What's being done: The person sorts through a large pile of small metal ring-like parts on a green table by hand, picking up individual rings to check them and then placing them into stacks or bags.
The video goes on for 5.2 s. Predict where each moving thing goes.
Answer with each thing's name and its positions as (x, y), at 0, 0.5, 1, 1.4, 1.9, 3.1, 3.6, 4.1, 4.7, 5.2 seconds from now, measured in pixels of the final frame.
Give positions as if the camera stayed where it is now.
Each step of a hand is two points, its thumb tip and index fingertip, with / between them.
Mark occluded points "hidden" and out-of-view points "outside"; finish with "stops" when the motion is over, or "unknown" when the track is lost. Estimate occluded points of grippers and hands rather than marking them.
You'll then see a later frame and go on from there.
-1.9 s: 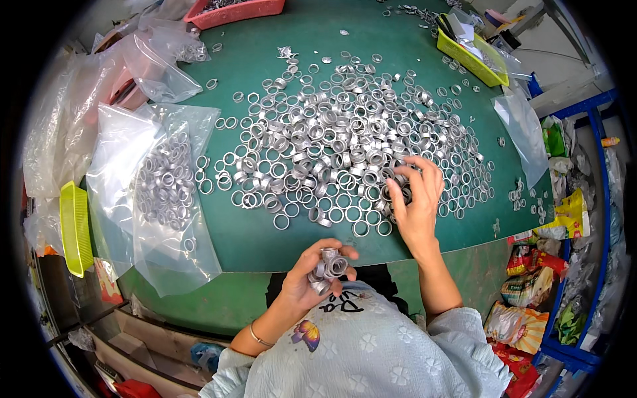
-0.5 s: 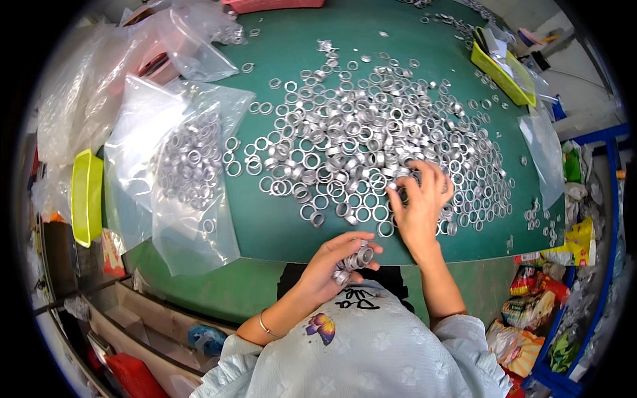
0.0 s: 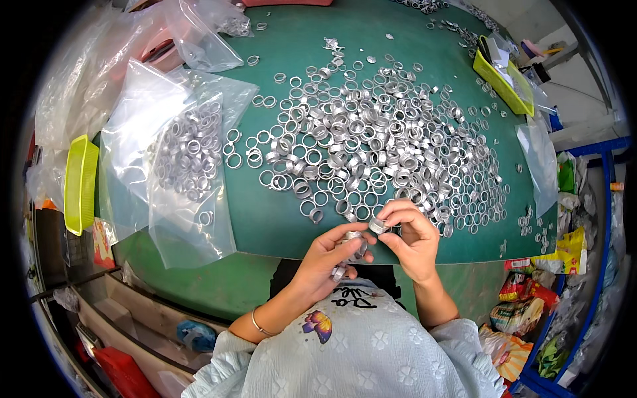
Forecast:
handful of silver metal rings: (349, 255) (348, 261) (341, 268) (314, 280) (336, 263) (345, 270) (348, 236) (342, 221) (349, 226) (351, 236)
silver metal ring: (378, 226) (359, 238) hidden hidden hidden hidden hidden hidden hidden hidden
silver metal ring: hidden hidden hidden hidden hidden (395, 162) (370, 195) (362, 204) (369, 212) (370, 223)
left hand: (355, 238)/(365, 227) (344, 236)/(368, 231) (332, 236)/(359, 251) (307, 255)/(321, 258) (334, 240)/(355, 239) (351, 246)/(356, 258) (357, 222)/(360, 204) (364, 216)/(365, 196) (369, 228)/(367, 199) (368, 237)/(366, 209)
right hand: (376, 237)/(384, 225) (364, 244)/(368, 229) (357, 246)/(358, 233) (323, 227)/(327, 207) (392, 193)/(395, 179) (402, 166)/(405, 163) (379, 204)/(384, 197) (372, 214)/(374, 206) (371, 222)/(373, 214) (372, 231)/(379, 224)

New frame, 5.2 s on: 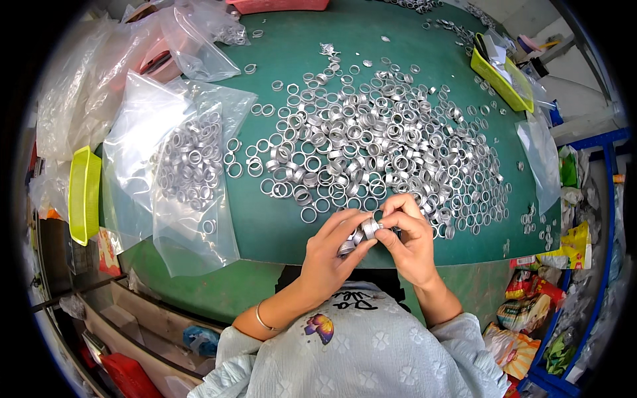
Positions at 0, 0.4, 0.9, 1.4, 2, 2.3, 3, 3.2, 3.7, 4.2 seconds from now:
handful of silver metal rings: (352, 241) (352, 244) (329, 209) (329, 232) (352, 267) stops
silver metal ring: (370, 228) (368, 229) (342, 196) hidden hidden hidden hidden hidden hidden hidden
silver metal ring: hidden hidden (392, 147) (362, 191) hidden hidden hidden hidden hidden hidden
silver metal ring: hidden hidden hidden hidden hidden hidden (422, 167) (413, 182) (426, 185) (426, 196)
left hand: (369, 242)/(366, 214) (369, 243)/(366, 215) (343, 210)/(337, 189) (328, 210)/(341, 195) (360, 248)/(372, 250) (356, 245)/(368, 249) (357, 244)/(370, 248) (358, 243)/(371, 247) (356, 241)/(369, 246) (353, 241)/(368, 245)
right hand: (372, 235)/(379, 228) (371, 236)/(379, 230) (394, 154)/(393, 145) (374, 197)/(374, 189) (410, 189)/(415, 169) (452, 166)/(455, 156) (424, 173)/(428, 169) (417, 186)/(424, 178) (427, 195)/(435, 179) (426, 207)/(437, 180)

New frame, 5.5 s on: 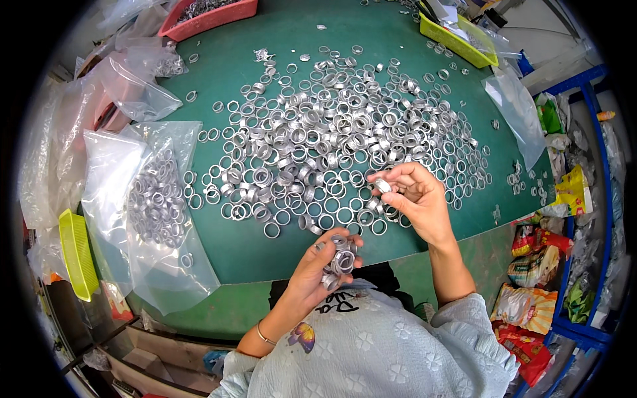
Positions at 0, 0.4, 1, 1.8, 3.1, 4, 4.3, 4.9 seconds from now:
handful of silver metal rings: (339, 262) (339, 264) (339, 265) (331, 267) (349, 269) (279, 287) (199, 309) (302, 291)
silver metal ring: hidden hidden (374, 196) (368, 214) hidden hidden hidden hidden
left hand: (326, 241)/(346, 233) (327, 243)/(349, 235) (327, 246)/(348, 236) (317, 247)/(336, 237) (337, 250)/(354, 243) (252, 271)/(268, 265) (178, 304)/(182, 292) (285, 273)/(306, 263)
right hand: (382, 195)/(387, 182) (365, 188)/(367, 170) (382, 200)/(367, 188) (374, 222)/(383, 203) (470, 185)/(462, 165) (426, 205)/(429, 192) (407, 204)/(405, 193) (358, 225)/(360, 238)

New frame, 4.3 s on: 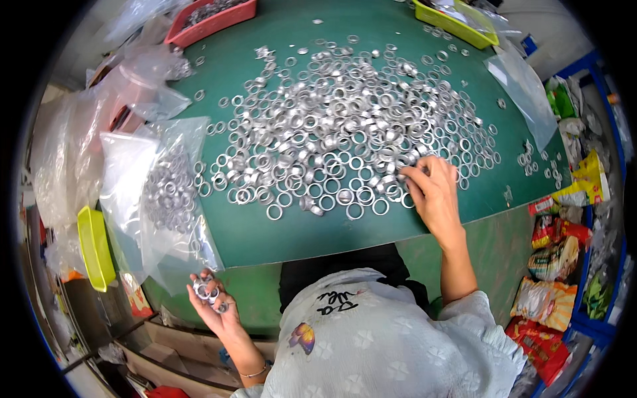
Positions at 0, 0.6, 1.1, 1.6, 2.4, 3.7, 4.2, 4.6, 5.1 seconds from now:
handful of silver metal rings: (208, 292) (303, 271) (308, 274) (214, 284) hidden hidden hidden hidden hidden
silver metal ring: hidden (348, 208) (319, 246) hidden hidden hidden hidden hidden hidden
silver metal ring: hidden (366, 221) (349, 244) (306, 250) (293, 239) hidden hidden hidden hidden
left hand: (188, 286)/(192, 275) (286, 252)/(307, 242) (299, 254)/(319, 232) (194, 277)/(199, 260) (158, 211)/(154, 199) unknown
right hand: (412, 185)/(408, 173) (357, 203)/(359, 216) (321, 243)/(330, 250) (290, 259)/(290, 254) (294, 255)/(275, 236) (258, 295)/(252, 291) (269, 281)/(265, 279) (278, 281)/(273, 273) (401, 223)/(409, 179)

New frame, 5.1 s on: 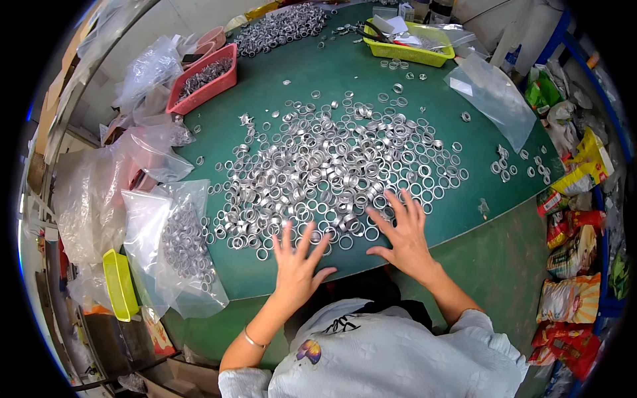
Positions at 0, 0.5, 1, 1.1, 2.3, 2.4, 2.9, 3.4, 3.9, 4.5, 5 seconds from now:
small bunch of silver metal rings: hidden hidden hidden hidden (333, 230) (333, 231) (333, 239) (330, 249) (345, 247) (320, 252) (314, 254)
silver metal ring: hidden hidden hidden hidden hidden hidden hidden (359, 183) (351, 235) (335, 233) (322, 228)
left hand: (329, 270)/(326, 235) (312, 225)/(305, 200) (323, 210)/(319, 183) (359, 248)/(364, 225) (340, 241)/(336, 219) (340, 242)/(334, 218) (339, 251)/(331, 229) (338, 254)/(339, 241) (343, 240)/(356, 228) (336, 245)/(329, 227) (328, 242)/(327, 227)
right hand: (374, 251)/(370, 211) (378, 195)/(367, 168) (357, 182)/(350, 176) (370, 176)/(367, 173) (380, 185)/(377, 171) (381, 170)/(382, 147) (367, 244)/(348, 218) (365, 188)/(367, 180) (357, 232)/(353, 227) (382, 206)/(379, 196) (360, 202)/(363, 197)

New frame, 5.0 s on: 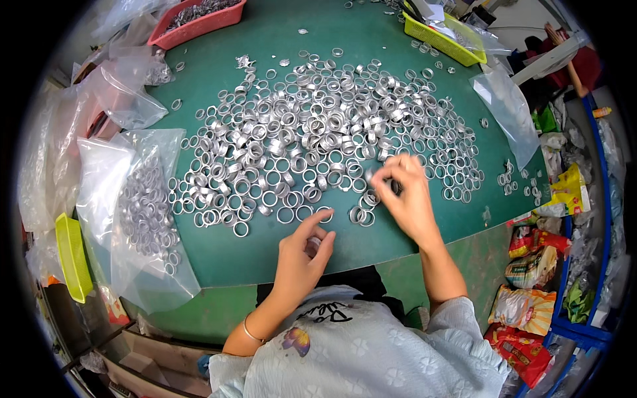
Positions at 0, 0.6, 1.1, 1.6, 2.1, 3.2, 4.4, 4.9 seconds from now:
small bunch of silver metal rings: (313, 246) (334, 258) (333, 270) (334, 269) hidden (394, 204) (392, 211) (392, 211)
silver metal ring: hidden hidden hidden hidden hidden hidden (426, 137) (432, 167)
left hand: (333, 233)/(330, 212) (343, 241)/(359, 234) (342, 260)/(362, 238) (342, 262)/(363, 244) (361, 257)/(381, 242) (404, 189)/(415, 183) (406, 198)/(414, 199) (403, 192)/(408, 203)
right hand: (374, 189)/(378, 183) (366, 216)/(371, 185) (380, 169)/(381, 156) (368, 175)/(379, 141) (432, 150)/(433, 141) (419, 144)/(423, 134) (427, 145)/(430, 139) (438, 171)/(431, 158)

